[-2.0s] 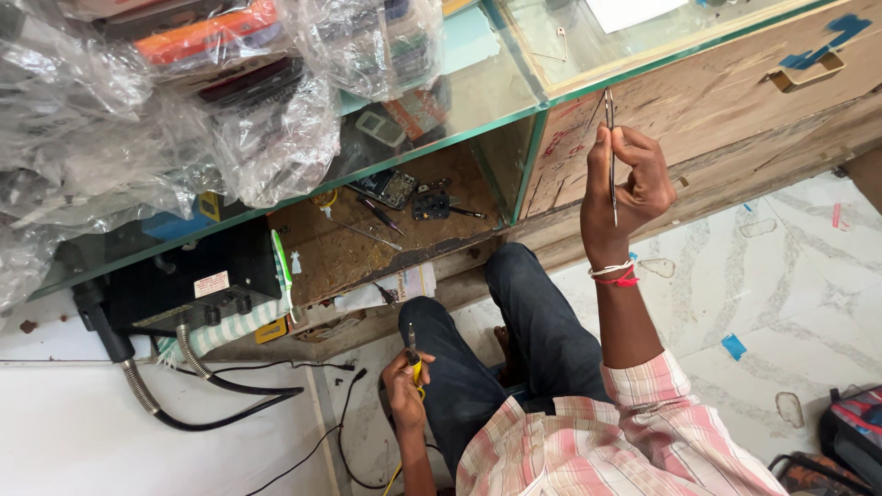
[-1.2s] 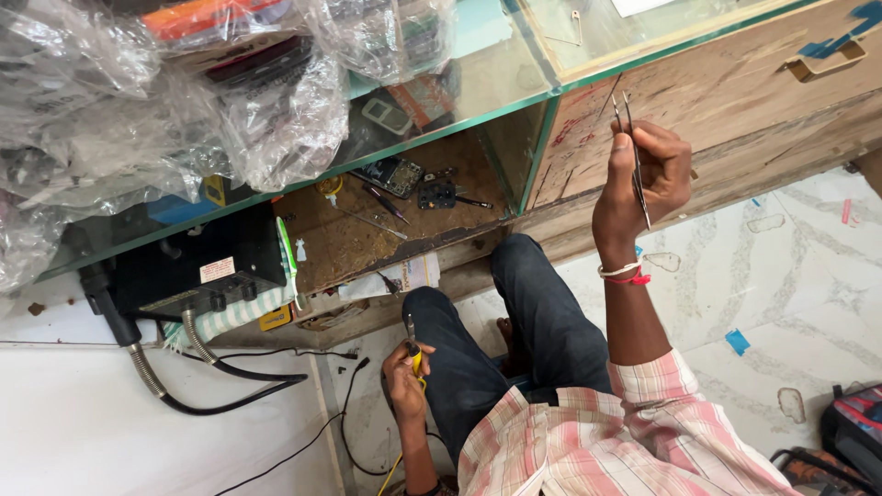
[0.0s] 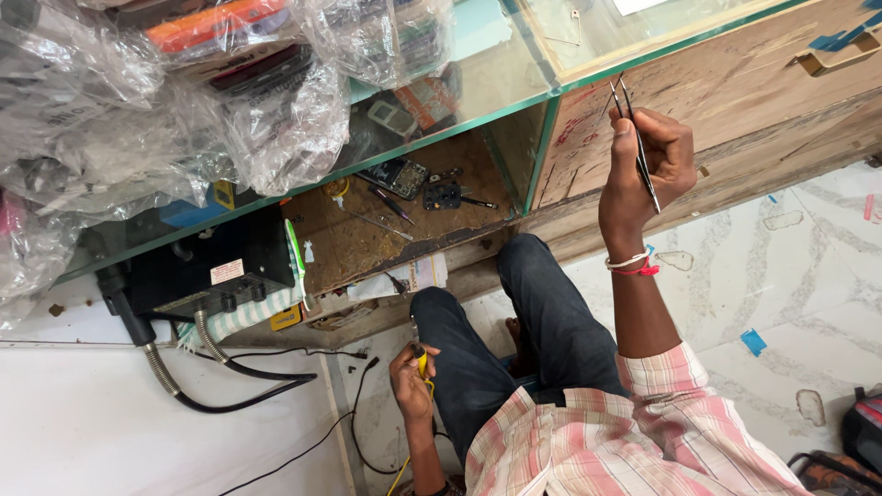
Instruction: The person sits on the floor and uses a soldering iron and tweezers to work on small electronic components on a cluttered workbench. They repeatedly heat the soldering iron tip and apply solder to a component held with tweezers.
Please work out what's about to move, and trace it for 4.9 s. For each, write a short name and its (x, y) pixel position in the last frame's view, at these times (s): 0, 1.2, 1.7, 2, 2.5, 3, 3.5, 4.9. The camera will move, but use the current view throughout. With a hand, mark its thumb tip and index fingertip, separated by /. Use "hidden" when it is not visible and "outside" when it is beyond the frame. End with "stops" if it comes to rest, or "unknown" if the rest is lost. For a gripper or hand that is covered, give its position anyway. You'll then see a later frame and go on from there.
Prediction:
metal tweezers: (638, 145) (652, 139) (652, 137) (644, 141) (636, 145) (644, 156) (555, 285) (553, 327)
yellow-handled soldering iron: (420, 358) (424, 356) (425, 355) (426, 361) (426, 360) (427, 361) (436, 331) (460, 369)
left hand: (412, 360)/(436, 354) (414, 357)/(438, 352) (418, 359)/(441, 353) (418, 362)/(442, 356) (418, 362)/(441, 356) (418, 364)/(442, 357) (436, 339)/(452, 322) (463, 378)/(473, 354)
right hand: (624, 122)/(638, 121) (638, 110)/(638, 113) (633, 108)/(633, 109) (629, 112)/(629, 114) (622, 121)/(623, 122) (626, 133)/(634, 128) (531, 284)/(528, 270) (536, 340)/(525, 324)

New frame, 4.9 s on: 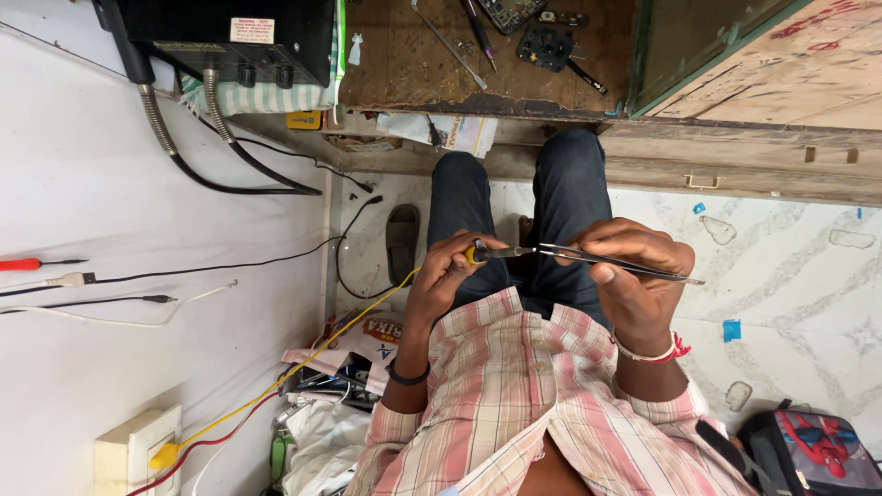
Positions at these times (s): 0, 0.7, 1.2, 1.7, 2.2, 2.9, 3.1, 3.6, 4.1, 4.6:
metal tweezers: (620, 263) (636, 291) (664, 263) (651, 289) (661, 302) (662, 203) (586, 134) hidden hidden hidden
yellow-handled soldering iron: (481, 252) (480, 256) (467, 247) (476, 253) (475, 255) (454, 226) (453, 222) (437, 206) (413, 212) (401, 209)
left hand: (480, 263)/(500, 244) (481, 262)/(496, 247) (453, 252)/(479, 245) (463, 257)/(489, 248) (462, 257)/(488, 248) (439, 226)/(464, 233) (440, 220)/(467, 227) (427, 203)/(455, 208) (403, 206)/(432, 208) (390, 208)/(417, 204)
right hand: (594, 269)/(587, 245) (592, 272)/(596, 263) (608, 241)/(613, 228) (595, 270)/(600, 253) (595, 272)/(602, 258) (601, 175)/(598, 189) (566, 149)/(572, 176) (590, 50)/(615, 4) (565, 1)/outside outside

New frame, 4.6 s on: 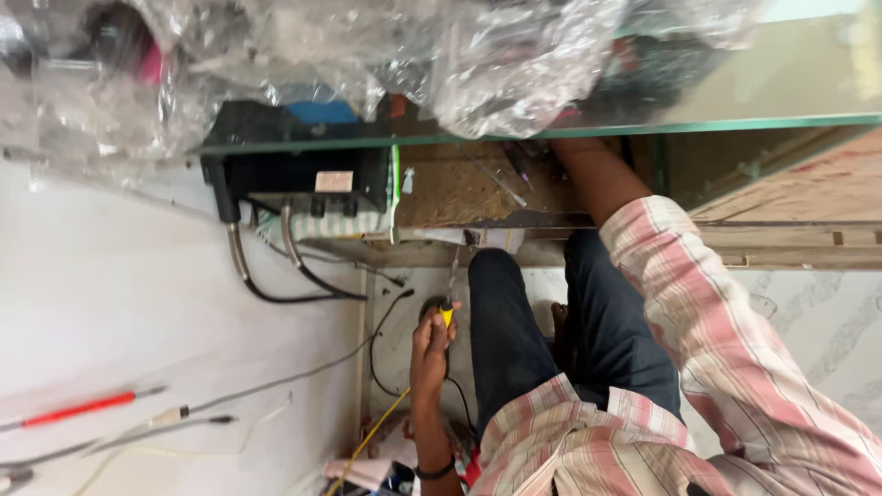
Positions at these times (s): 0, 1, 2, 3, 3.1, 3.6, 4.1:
yellow-handled soldering iron: (446, 311) (443, 323) (498, 301) (575, 282) (575, 276) (577, 287) (577, 284)
small blue solder wire spool: hidden (466, 185) (464, 199) (458, 202) (463, 217) (491, 290) (480, 302)
left hand: (437, 312)/(460, 305) (440, 332)/(452, 321) (493, 310)/(507, 303) (466, 210)/(454, 191) (477, 228)/(467, 214) (502, 305)/(501, 277) (489, 311)/(493, 294)
right hand: (501, 75)/(510, 47) (458, 204)/(466, 173) (509, 331)/(498, 313) (559, 298)/(560, 283) (555, 290)/(556, 282) (548, 294)/(559, 306) (552, 294)/(565, 305)

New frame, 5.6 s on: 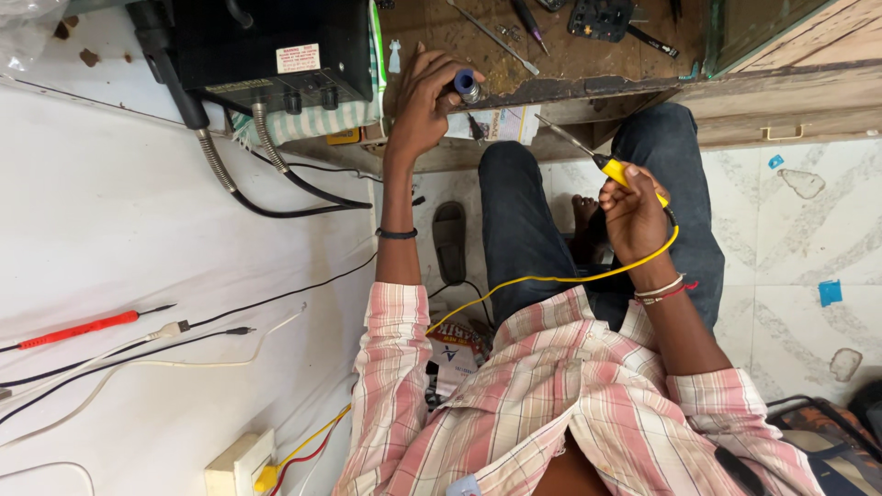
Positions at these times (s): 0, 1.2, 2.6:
left hand: (457, 97)/(476, 78) (472, 92)/(479, 77) (476, 91)/(482, 74)

